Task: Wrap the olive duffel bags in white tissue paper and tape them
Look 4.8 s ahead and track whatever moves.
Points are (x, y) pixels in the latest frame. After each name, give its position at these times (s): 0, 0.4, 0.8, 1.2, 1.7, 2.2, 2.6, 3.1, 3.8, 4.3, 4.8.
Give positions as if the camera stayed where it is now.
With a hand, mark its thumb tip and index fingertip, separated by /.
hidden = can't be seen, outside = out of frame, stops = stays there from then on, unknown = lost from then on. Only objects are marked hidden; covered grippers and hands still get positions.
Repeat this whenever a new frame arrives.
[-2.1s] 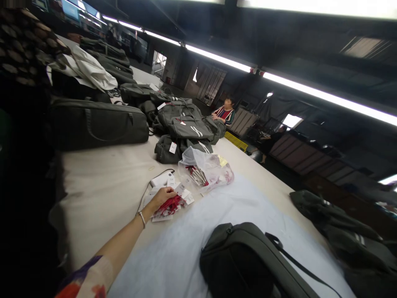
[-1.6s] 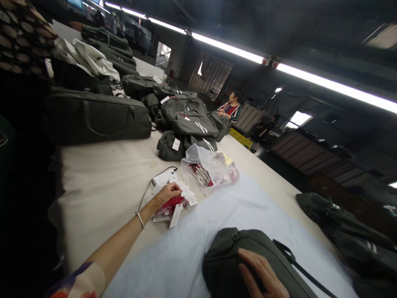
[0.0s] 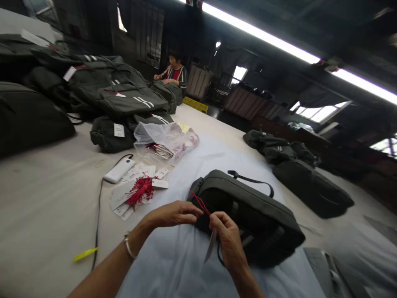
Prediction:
white hang tag with red string: (211, 244) (233, 243) (224, 271) (225, 234) (219, 238) (215, 244) (219, 234) (226, 237) (226, 243) (238, 222) (237, 229)
left hand: (194, 221)/(200, 217) (240, 231)/(234, 236) (239, 243)/(233, 251) (218, 205)/(216, 210) (228, 208)/(225, 213) (231, 218)/(229, 216) (225, 206)/(222, 209) (234, 212)/(229, 216) (226, 210)/(231, 206) (238, 205)/(240, 207) (236, 206)/(234, 207)
right hand: (212, 216)/(211, 224) (243, 248)/(237, 240) (240, 246)/(233, 240) (258, 228)/(251, 224) (238, 218)/(235, 220) (231, 219)/(230, 215) (240, 213)/(238, 209) (232, 209)/(230, 208) (242, 203)/(236, 204) (244, 192)/(237, 191) (242, 209)/(236, 212)

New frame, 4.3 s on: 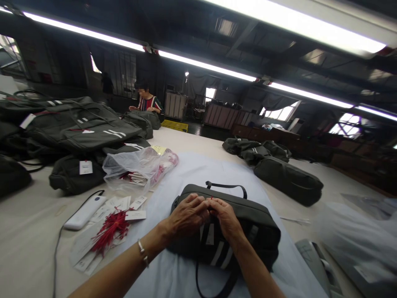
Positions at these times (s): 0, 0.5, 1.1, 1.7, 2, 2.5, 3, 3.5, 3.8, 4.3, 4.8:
white hang tag with red string: (207, 233) (206, 242) (208, 238) (209, 242) (207, 243) (207, 244) (208, 245) (209, 245) (203, 258) (192, 278) (204, 243)
left hand: (205, 215)/(208, 217) (204, 217)/(204, 218) (200, 222)/(202, 224) (200, 219)/(202, 222) (195, 221)/(195, 226) (182, 228)/(187, 224) (193, 233)/(192, 241) (187, 228)/(187, 239) (199, 248)/(203, 246) (194, 248)/(201, 254) (203, 230)/(201, 212)
right hand: (209, 200)/(206, 201) (209, 218)/(204, 223) (204, 221)/(203, 223) (204, 221)/(203, 223) (201, 224)/(199, 222) (199, 227)/(198, 229) (200, 229)/(199, 231) (199, 229)/(198, 228) (236, 241)/(235, 244) outside (244, 223)/(236, 201)

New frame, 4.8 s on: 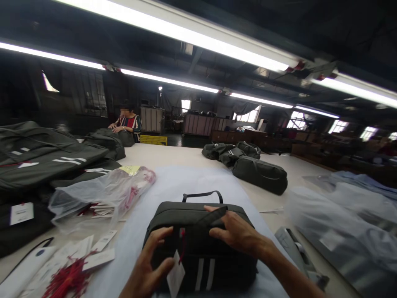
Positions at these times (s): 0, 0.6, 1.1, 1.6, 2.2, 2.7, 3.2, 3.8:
olive duffel bag: (200, 247) (199, 229) (195, 226) (200, 239) (203, 247) (199, 246) (210, 247) (194, 247)
left hand: (173, 255)/(172, 233) (174, 220)/(181, 215) (205, 220)/(209, 210) (183, 191)/(182, 183) (204, 212)/(196, 212) (203, 206)/(196, 209) (199, 206)/(195, 209) (199, 205)/(193, 210)
right hand: (213, 233)/(205, 211) (213, 200)/(213, 195) (212, 182)/(211, 179) (228, 237)/(223, 219) (218, 276)/(214, 266) (207, 286)/(209, 254) (211, 288)/(212, 263) (209, 216)/(210, 197)

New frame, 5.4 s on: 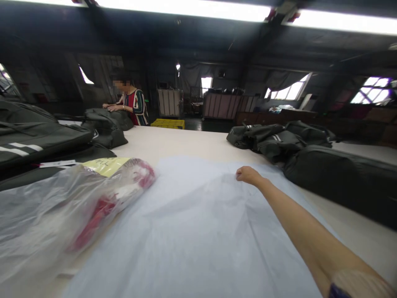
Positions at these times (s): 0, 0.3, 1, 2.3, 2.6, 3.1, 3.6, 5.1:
white tissue paper sheet: (198, 228) (212, 229) hidden outside hidden outside outside hidden
right hand: (240, 180)/(237, 179) (257, 184)/(250, 186) unknown

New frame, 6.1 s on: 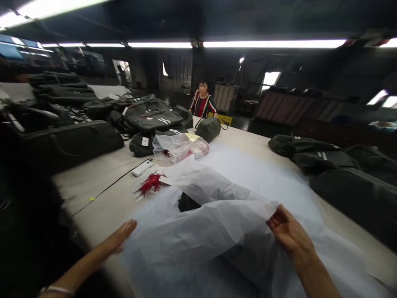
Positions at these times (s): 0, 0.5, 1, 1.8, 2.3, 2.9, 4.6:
white tissue paper sheet: (217, 219) (212, 215) (212, 209) (210, 200) (211, 195) (216, 198) (230, 200)
right hand: (275, 205)/(276, 207) (276, 204)/(278, 208) (276, 206)/(277, 207) (276, 206)/(274, 205) (277, 202)/(275, 202) outside unknown

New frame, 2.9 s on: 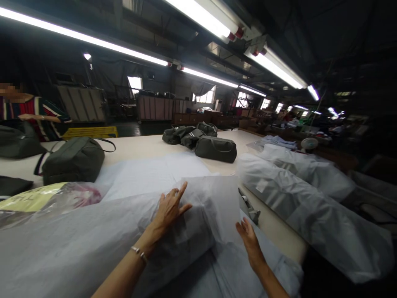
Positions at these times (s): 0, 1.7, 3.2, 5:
white tissue paper sheet: (146, 236) (161, 220) (154, 231) (173, 227)
left hand: (189, 204)/(186, 184) (178, 192)/(178, 189) (188, 201)/(186, 190) (184, 198)/(178, 192)

